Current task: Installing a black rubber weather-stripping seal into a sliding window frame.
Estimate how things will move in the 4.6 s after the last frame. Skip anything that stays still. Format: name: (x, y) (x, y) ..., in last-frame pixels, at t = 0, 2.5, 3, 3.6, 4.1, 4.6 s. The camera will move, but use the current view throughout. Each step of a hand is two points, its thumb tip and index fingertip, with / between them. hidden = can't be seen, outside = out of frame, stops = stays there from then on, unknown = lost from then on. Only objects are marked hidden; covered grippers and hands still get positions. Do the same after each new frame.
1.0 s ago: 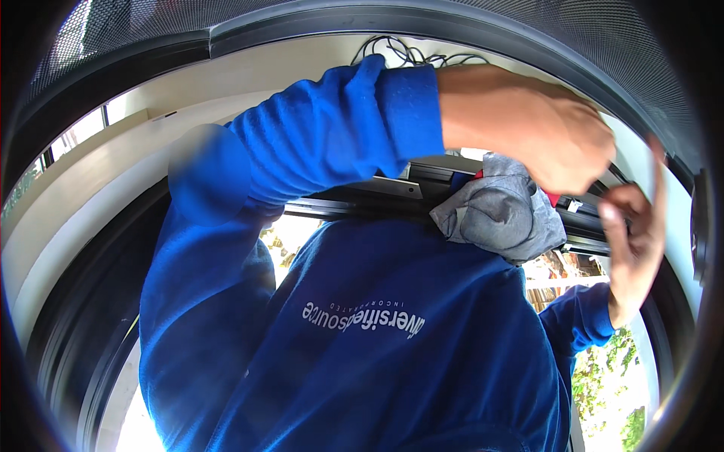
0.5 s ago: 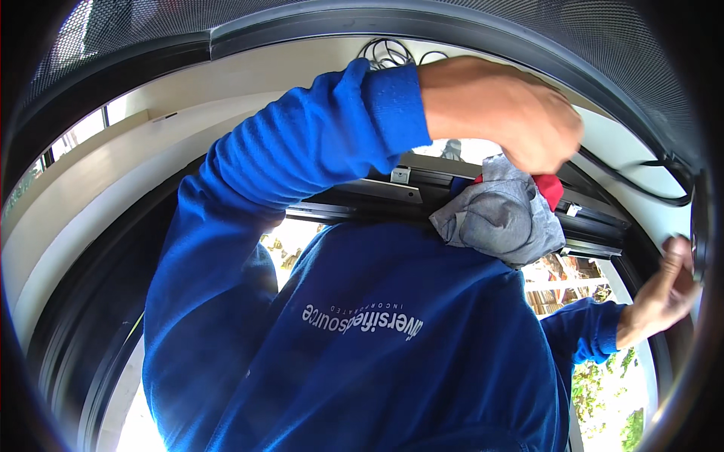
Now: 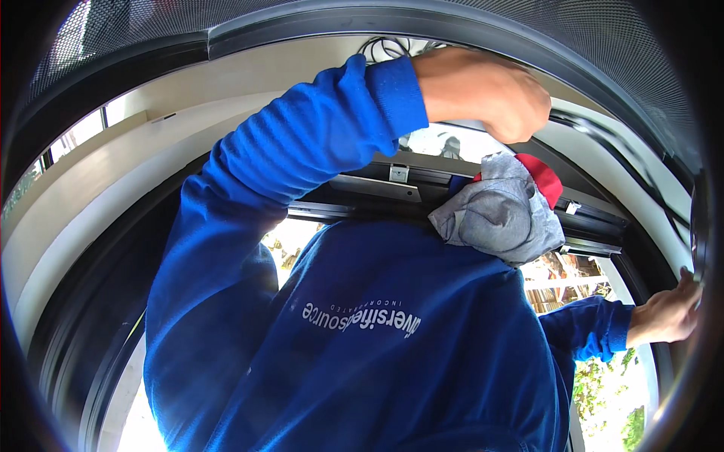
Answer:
black rubber weather-stripping seal: (605, 138) (449, 54) (633, 160) (634, 158) (624, 201) (636, 152)
left hand: (516, 131)/(503, 116) (609, 188)/(580, 161) (599, 173)/(568, 147) (610, 162)/(580, 145) (623, 197)/(595, 176) (595, 160)/(560, 146)

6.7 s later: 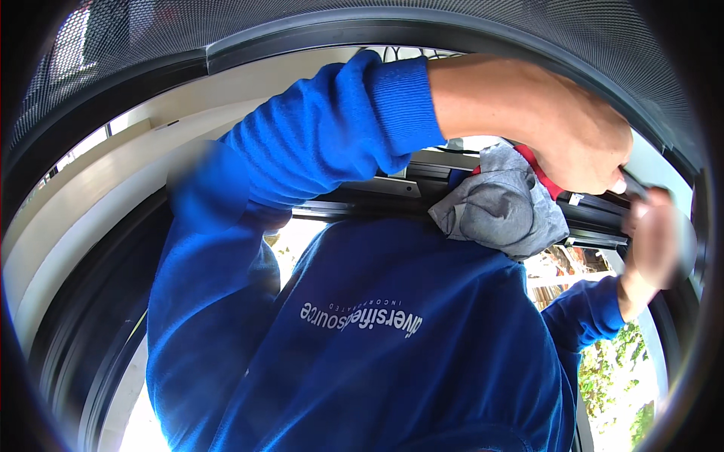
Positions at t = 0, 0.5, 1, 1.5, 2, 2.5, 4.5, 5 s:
black rubber weather-stripping seal: (633, 184) (632, 209) (626, 150) (642, 166) (613, 194) (637, 167) (633, 184) (621, 151)
left hand: (616, 185)/(582, 168) (614, 205)/(585, 176) (570, 159)/(534, 130) (606, 164)/(568, 140) (601, 183)/(568, 156) (593, 173)/(559, 147) (592, 180)/(559, 148) (578, 162)/(548, 139)

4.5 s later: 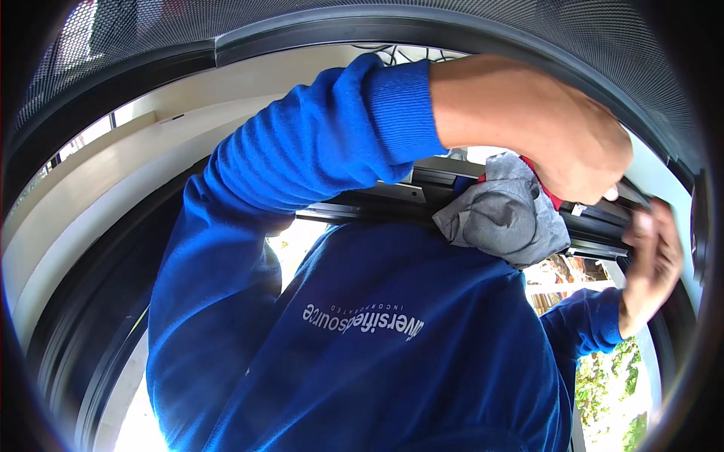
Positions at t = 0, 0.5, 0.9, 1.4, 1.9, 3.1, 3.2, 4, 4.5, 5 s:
black rubber weather-stripping seal: (631, 192) (620, 159) (627, 151) (597, 174) (629, 131) (608, 291) (604, 306) (662, 353) (669, 358) hidden
left hand: (591, 187)/(558, 156) (577, 170)/(547, 146) (571, 150)/(542, 132) (576, 167)/(546, 143) (589, 150)/(557, 131) (600, 299)/(616, 286) (596, 311)/(612, 299) unknown
right hand: (645, 218)/(646, 208) (646, 217)/(673, 180) (686, 215)/(685, 202) (596, 182)/(601, 144) unknown

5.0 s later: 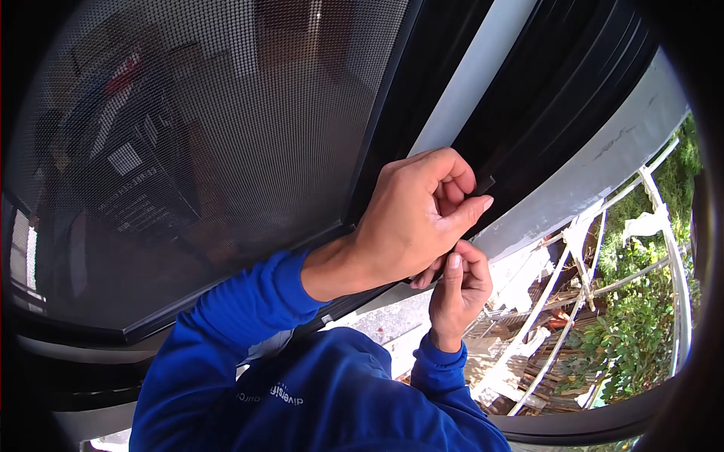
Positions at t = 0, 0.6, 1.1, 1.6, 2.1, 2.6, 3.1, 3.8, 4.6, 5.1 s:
black rubber weather-stripping seal: (477, 191) (468, 221) (466, 225) (489, 181) (496, 172) (554, 123) (659, 128) hidden hidden hidden
left hand: (480, 201)/(465, 190) (470, 205)/(477, 195) (472, 198)/(475, 173) (489, 188)/(486, 155) (498, 172)/(497, 144) (553, 120)/(542, 82) (638, 62)/(592, 21) unknown
right hand: (448, 253)/(449, 239) (458, 252)/(447, 233) (452, 239)/(463, 226) (456, 229)/(466, 226) (457, 226)/(471, 220) (510, 205)/(525, 198) (649, 141)/(650, 135) unknown

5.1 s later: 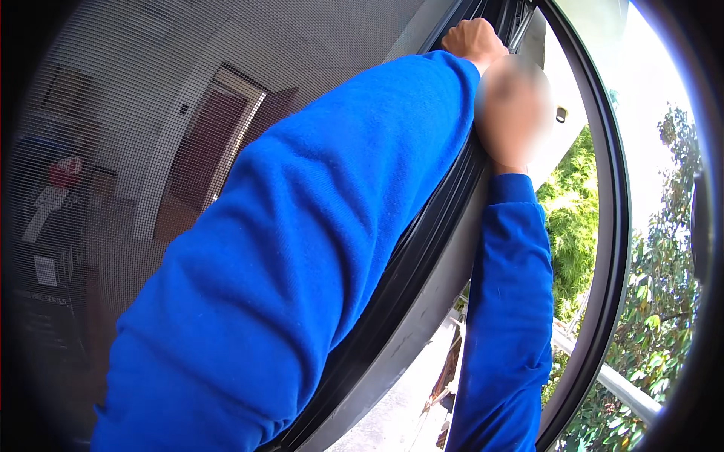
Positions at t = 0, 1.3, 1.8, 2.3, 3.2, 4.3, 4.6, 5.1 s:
black rubber weather-stripping seal: (443, 198) (429, 191) (427, 208) (425, 212) (423, 212) (424, 209) (415, 213) (453, 211)
left hand: (496, 48)/(485, 45) (494, 42)/(481, 43) (496, 64)/(488, 65) (489, 60)/(482, 59) (488, 67)/(477, 73) (497, 54)/(484, 46) (495, 37)/(485, 39) (460, 137)/(447, 126)
right hand: (492, 77)/(496, 71) (484, 81)/(489, 79) (489, 79)/(494, 75) (482, 81)/(489, 73) (470, 87)/(485, 79) (471, 96)/(483, 94) (478, 96)/(483, 88) (478, 94)/(489, 85)

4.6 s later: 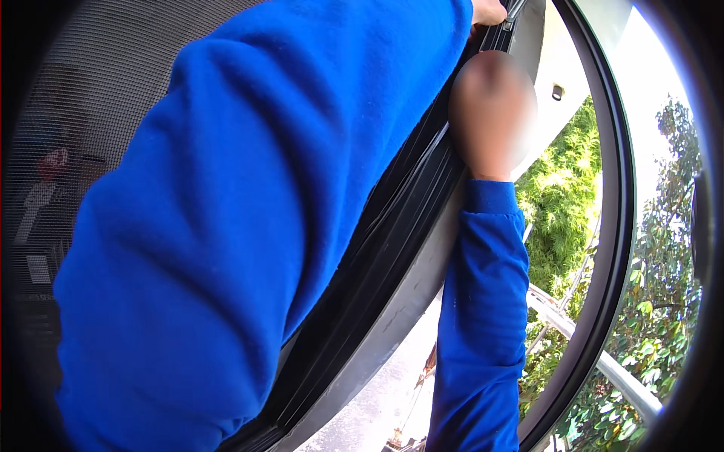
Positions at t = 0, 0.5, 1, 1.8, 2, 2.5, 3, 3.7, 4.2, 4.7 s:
black rubber weather-stripping seal: (407, 181) (448, 179) (437, 166) (435, 190) (430, 193) (431, 176) (441, 179) (433, 186) stops
left hand: (494, 5)/(484, 7) (456, 100)/(442, 90) (415, 206)/(403, 184) (419, 229)/(404, 245) (417, 229)/(402, 243) (410, 222)/(389, 250) (413, 230)/(406, 244) stops
right hand: (476, 61)/(481, 54) (475, 60)/(487, 52) (470, 61)/(485, 56) (467, 71)/(478, 64) (466, 77)/(476, 67) (470, 60)/(487, 47) (484, 58)/(498, 45) (480, 65)/(487, 48) (479, 64)/(486, 50) (476, 70)/(483, 56)

